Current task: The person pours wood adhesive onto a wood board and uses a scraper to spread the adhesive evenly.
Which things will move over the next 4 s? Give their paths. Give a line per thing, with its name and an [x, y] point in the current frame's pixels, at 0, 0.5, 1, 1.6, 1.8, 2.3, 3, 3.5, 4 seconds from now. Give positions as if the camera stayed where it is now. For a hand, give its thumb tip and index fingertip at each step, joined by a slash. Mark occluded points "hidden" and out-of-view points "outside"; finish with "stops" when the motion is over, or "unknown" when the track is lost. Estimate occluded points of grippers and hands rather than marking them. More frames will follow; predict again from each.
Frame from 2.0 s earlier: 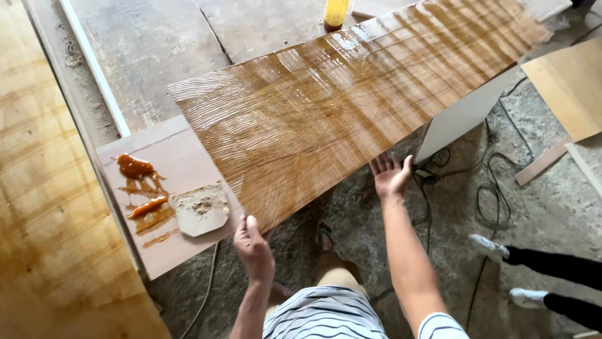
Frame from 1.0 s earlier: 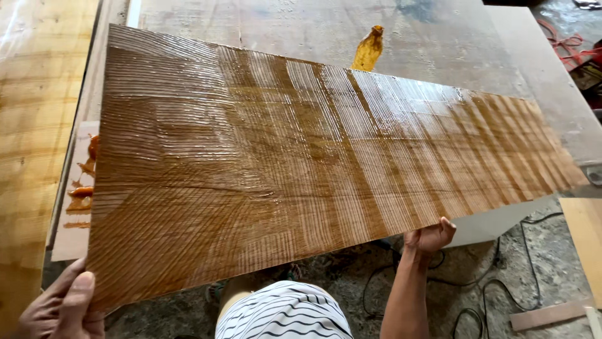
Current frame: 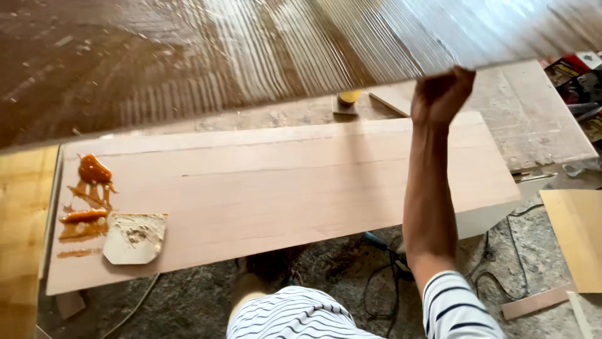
long glue-coated plywood board: [282, 47] [213, 14] [210, 43] [235, 42] [244, 55] [236, 59] [251, 63] [259, 52] [259, 52]
right hand: [458, 64]/[460, 59] outside/[326, 11] [293, 33]/[293, 32] [288, 43]/[289, 48] [283, 47]/[285, 48] [265, 84]/[258, 85] [263, 156]/[256, 158] [271, 188]/[265, 183] [245, 242]/[245, 237]

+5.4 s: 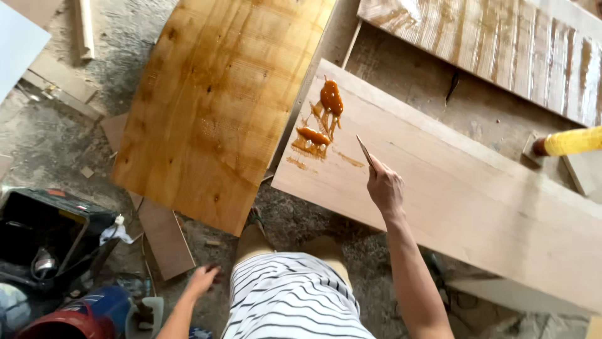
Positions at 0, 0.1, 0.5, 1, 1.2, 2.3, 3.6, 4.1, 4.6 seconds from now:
flat cream glue scraper: [366, 153] [355, 159] [346, 92] [337, 72] [336, 60] [336, 79] [329, 110] [309, 109] [321, 113]
left hand: [219, 264]/[221, 265] [214, 259]/[218, 261] [212, 263]/[217, 263] [214, 277]/[219, 277] [217, 277]/[223, 276] [209, 268]/[214, 267] [201, 258]/[206, 256] [200, 261]/[205, 259] [196, 260]/[202, 259]
right hand: [368, 165]/[363, 151] [364, 169]/[359, 157] [346, 88]/[343, 95] [341, 51]/[338, 59] [342, 40]/[336, 46] [331, 79]/[328, 76] [326, 109]/[320, 114] [313, 111]/[309, 112] [316, 113]/[315, 114]

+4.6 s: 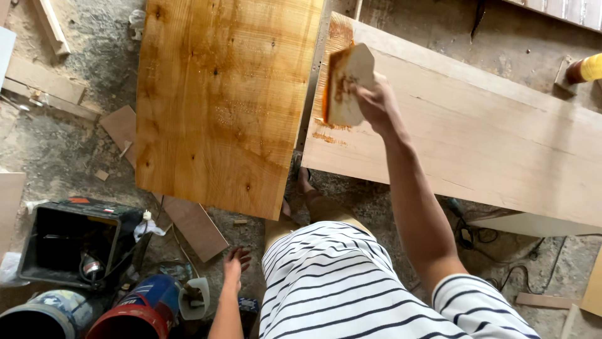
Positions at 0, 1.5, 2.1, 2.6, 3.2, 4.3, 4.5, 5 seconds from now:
flat cream glue scraper: [349, 85] [340, 123] [336, 141] [316, 152] [399, 68] [368, 36] [367, 36] [373, 31]
left hand: [238, 250]/[243, 247] [241, 248]/[244, 246] [243, 245]/[246, 242] [245, 243]/[246, 241] [251, 248]/[254, 245] [269, 252]/[271, 252] [272, 252]/[274, 250] [274, 263]/[275, 262]
right hand: [347, 87]/[345, 88] [339, 126]/[333, 123] [338, 147]/[334, 146] [319, 156]/[316, 155] [406, 81]/[398, 74] [371, 56]/[362, 29] [369, 54]/[361, 30] [377, 41]/[366, 32]

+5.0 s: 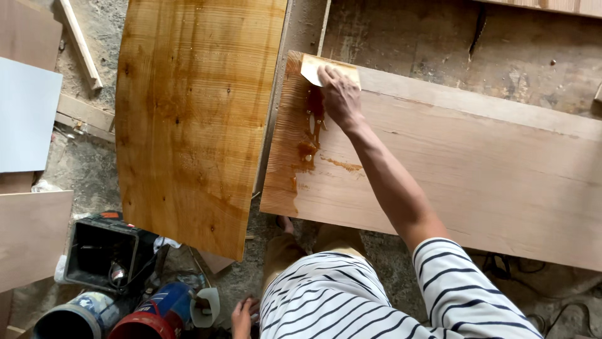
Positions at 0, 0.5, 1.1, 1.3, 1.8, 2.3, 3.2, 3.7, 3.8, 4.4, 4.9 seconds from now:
flat cream glue scraper: [327, 72] [322, 90] [304, 187] [300, 212] [299, 260] [369, 112] [370, 89] [368, 90] [368, 88] [347, 183] [327, 269]
left hand: [248, 298]/[252, 296] [248, 303]/[251, 300] [234, 317]/[239, 312] [231, 321]/[236, 316] [236, 307]/[240, 303] [258, 312]/[260, 311] [260, 309]/[263, 308] [258, 311]/[261, 310] [258, 314]/[261, 313] [247, 312]/[250, 306] [242, 308]/[245, 304]
right hand: [332, 83]/[320, 73] [336, 100]/[315, 97] [313, 198]/[297, 183] [309, 227]/[294, 207] [312, 270]/[294, 257] [374, 125]/[360, 112] [375, 106]/[359, 84] [377, 104]/[358, 84] [378, 101]/[357, 83] [356, 193]/[338, 179] [352, 272]/[333, 254]

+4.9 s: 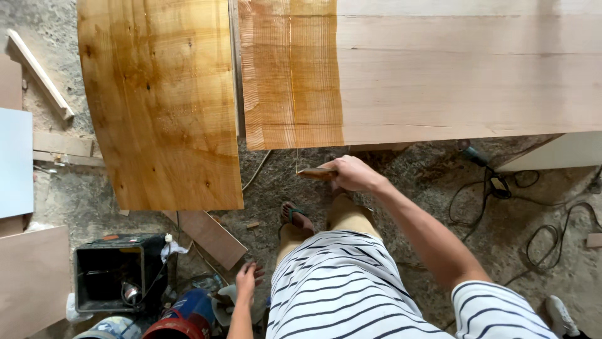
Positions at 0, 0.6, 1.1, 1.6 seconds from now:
flat cream glue scraper: [317, 172] [356, 6] outside [352, 11]
left hand: [253, 263]/[256, 261] [281, 260]/[283, 260] [296, 255]/[296, 257] [297, 250]/[300, 252]
right hand: [341, 166]/[319, 158] [362, 15]/[347, 5] [364, 6]/outside [357, 16]/[341, 17]

